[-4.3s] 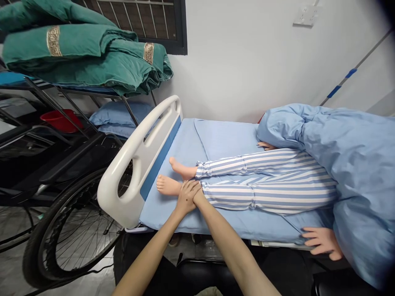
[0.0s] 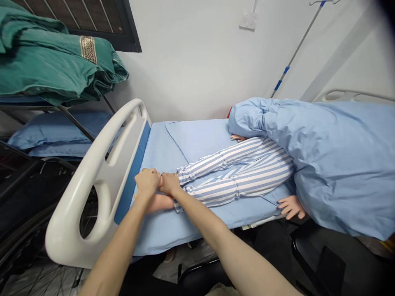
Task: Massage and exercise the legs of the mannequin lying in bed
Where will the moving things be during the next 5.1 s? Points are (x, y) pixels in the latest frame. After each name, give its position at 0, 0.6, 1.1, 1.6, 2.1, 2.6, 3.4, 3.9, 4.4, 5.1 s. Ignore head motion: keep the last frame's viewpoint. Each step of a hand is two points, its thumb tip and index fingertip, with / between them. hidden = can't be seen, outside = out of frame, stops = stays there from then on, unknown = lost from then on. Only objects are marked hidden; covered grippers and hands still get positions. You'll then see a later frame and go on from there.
mannequin's left foot: (159, 203) (159, 203) (159, 203) (159, 203) (148, 204) (147, 203) (147, 202) (148, 197) (151, 198) (147, 203)
right hand: (158, 187)/(162, 180) (155, 190)/(155, 181) (153, 188)/(154, 175) (161, 189)/(166, 179) (156, 198)/(155, 193) (147, 190)/(148, 196) (151, 193)/(154, 196) (148, 187)/(149, 193) unknown

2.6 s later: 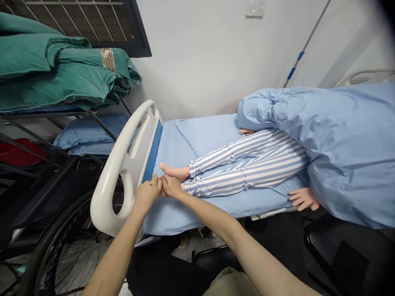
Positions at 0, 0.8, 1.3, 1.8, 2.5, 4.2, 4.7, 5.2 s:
left hand: (158, 180)/(155, 180) (158, 182)/(153, 177) (159, 176)/(155, 175) (158, 179)/(154, 176) (158, 182)/(155, 182) (164, 191)/(168, 191) unknown

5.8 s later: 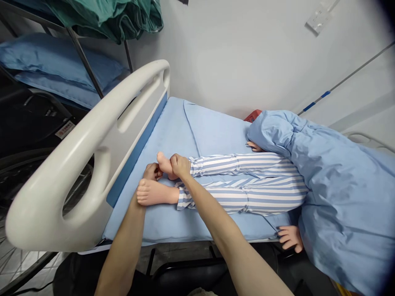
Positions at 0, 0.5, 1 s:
left hand: (141, 187)/(148, 184) (153, 177)/(153, 178) (142, 186)/(147, 186)

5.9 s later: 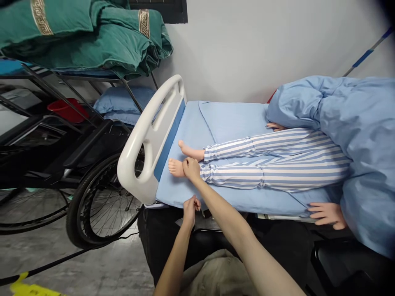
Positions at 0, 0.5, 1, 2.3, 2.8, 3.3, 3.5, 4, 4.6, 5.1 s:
black smartphone: hidden (361, 288) (361, 288) (361, 288) (361, 288) (361, 288) (361, 288) (363, 284) (355, 282) (258, 235)
left hand: (195, 193)/(197, 204) (209, 172)/(209, 176) (205, 156)/(209, 148) (210, 167)/(208, 167) unknown
right hand: (187, 162)/(184, 164) (239, 183)/(234, 183) (246, 192)/(241, 191) (243, 192)/(240, 187) (242, 192)/(240, 187) (242, 193)/(239, 189) (262, 208)/(259, 205) (347, 275)/outside (343, 274)/(344, 271) (270, 230)/(252, 233)

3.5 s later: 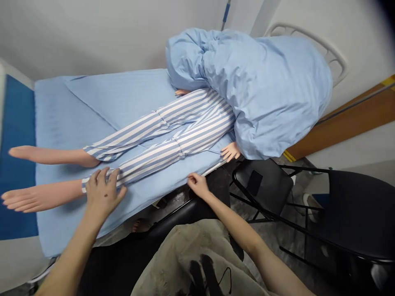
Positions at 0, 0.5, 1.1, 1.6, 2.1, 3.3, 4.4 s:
black smartphone: (254, 183) (255, 180) (250, 184) (191, 204) (184, 209) (174, 216) (176, 217)
left hand: (124, 185)/(120, 171) (178, 214)/(181, 207) (187, 210)/(188, 206) (175, 199)/(175, 191) (169, 202)/(169, 193) (164, 204)/(163, 199) (166, 202)/(163, 204)
right hand: (191, 179)/(189, 177) (249, 182)/(264, 187) (245, 184)/(246, 181) (197, 194)/(186, 207) (189, 200)/(179, 209) (179, 223)/(175, 218) (179, 226)/(176, 219)

